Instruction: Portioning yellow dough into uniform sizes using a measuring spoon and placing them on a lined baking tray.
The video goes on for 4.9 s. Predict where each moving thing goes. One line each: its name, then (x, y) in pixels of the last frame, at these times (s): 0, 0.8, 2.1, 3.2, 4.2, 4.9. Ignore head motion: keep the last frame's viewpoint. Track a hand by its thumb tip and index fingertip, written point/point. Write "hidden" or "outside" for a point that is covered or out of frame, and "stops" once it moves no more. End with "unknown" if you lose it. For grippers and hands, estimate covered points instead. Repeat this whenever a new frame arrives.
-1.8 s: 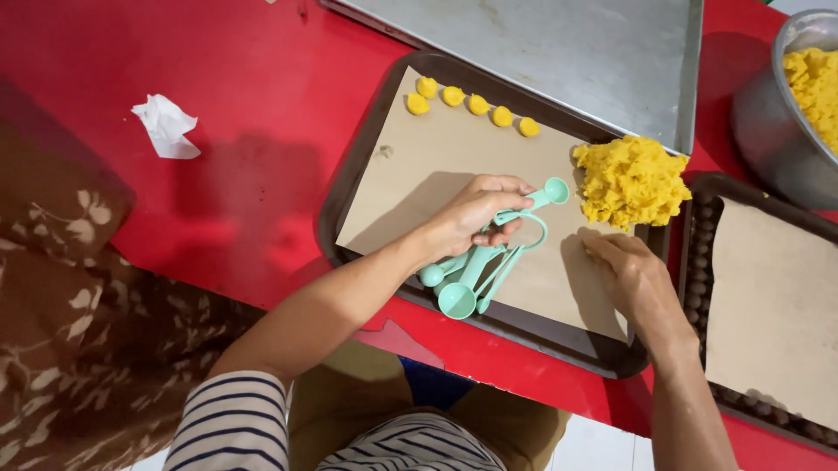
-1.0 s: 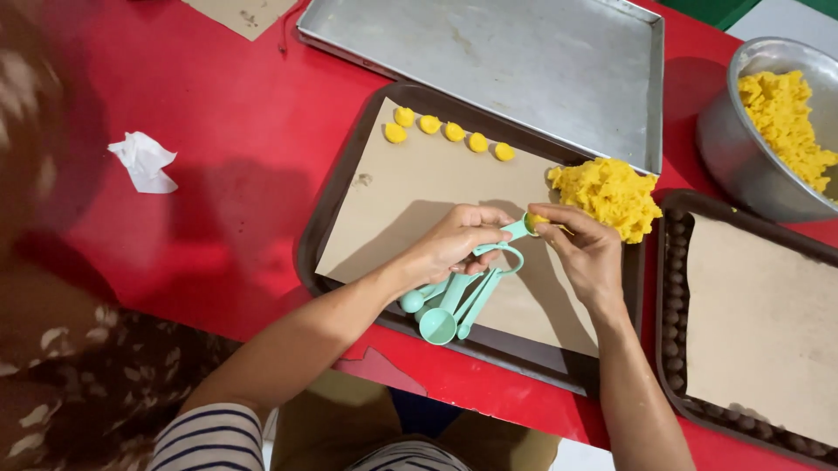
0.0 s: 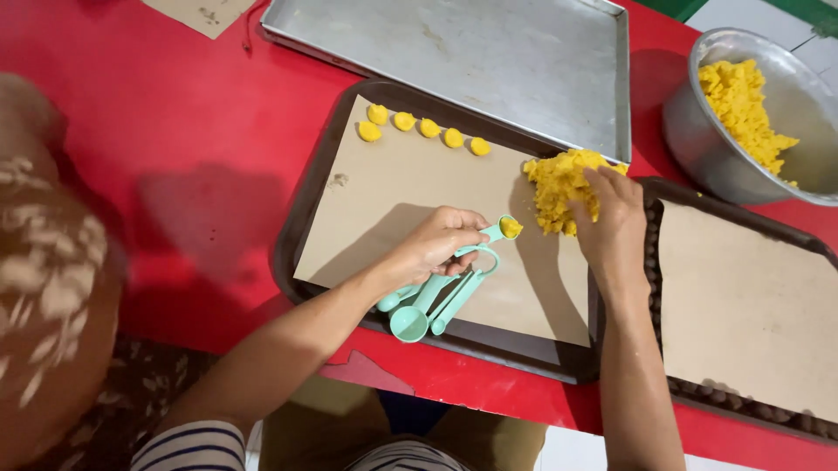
small portion of yellow dough: (511, 228) (511, 225) (511, 218) (518, 214) (517, 222) (510, 208)
right hand: (576, 204)/(589, 173) (591, 198)/(590, 186) (521, 218)/(509, 196) (542, 216)/(520, 198) (526, 216)/(505, 205) (509, 220)/(516, 177)

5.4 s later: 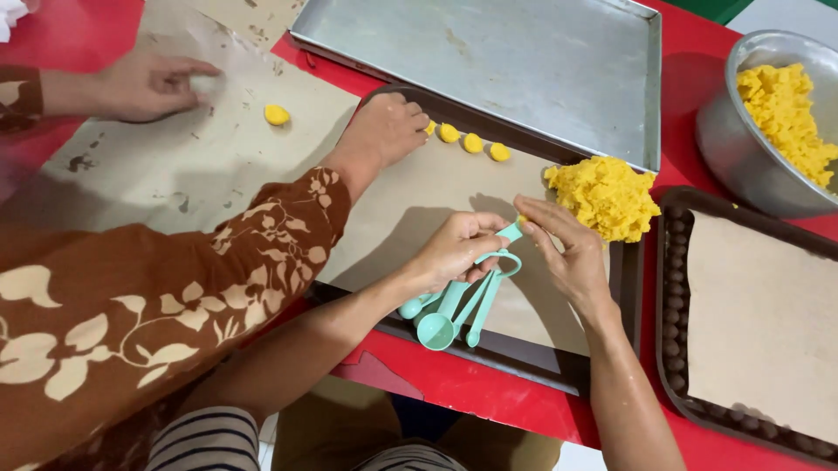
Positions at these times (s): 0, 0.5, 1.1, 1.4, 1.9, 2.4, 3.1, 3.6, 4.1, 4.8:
left hand: (505, 243)/(516, 232) (502, 237)/(511, 224) (507, 248)/(517, 239) (500, 236)/(511, 229) (498, 231)/(503, 217) (497, 234)/(508, 225) (497, 229)/(504, 218) (502, 240)/(511, 228) stops
right hand: (521, 228)/(514, 204) (541, 220)/(536, 184) (518, 237)/(504, 226) (515, 235)/(498, 217) (513, 240)/(506, 191) (513, 234)/(522, 183) (512, 234)/(511, 201) (520, 229)/(521, 205) (524, 231)/(528, 206) (539, 217)/(539, 209)

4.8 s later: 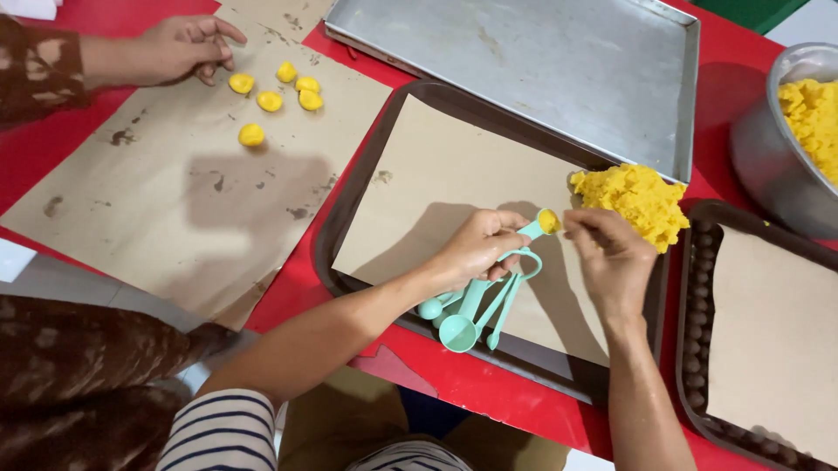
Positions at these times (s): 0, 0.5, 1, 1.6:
right hand: (567, 223)/(568, 214) (637, 210)/(633, 193) (552, 228)/(563, 209) (552, 231)/(546, 200)

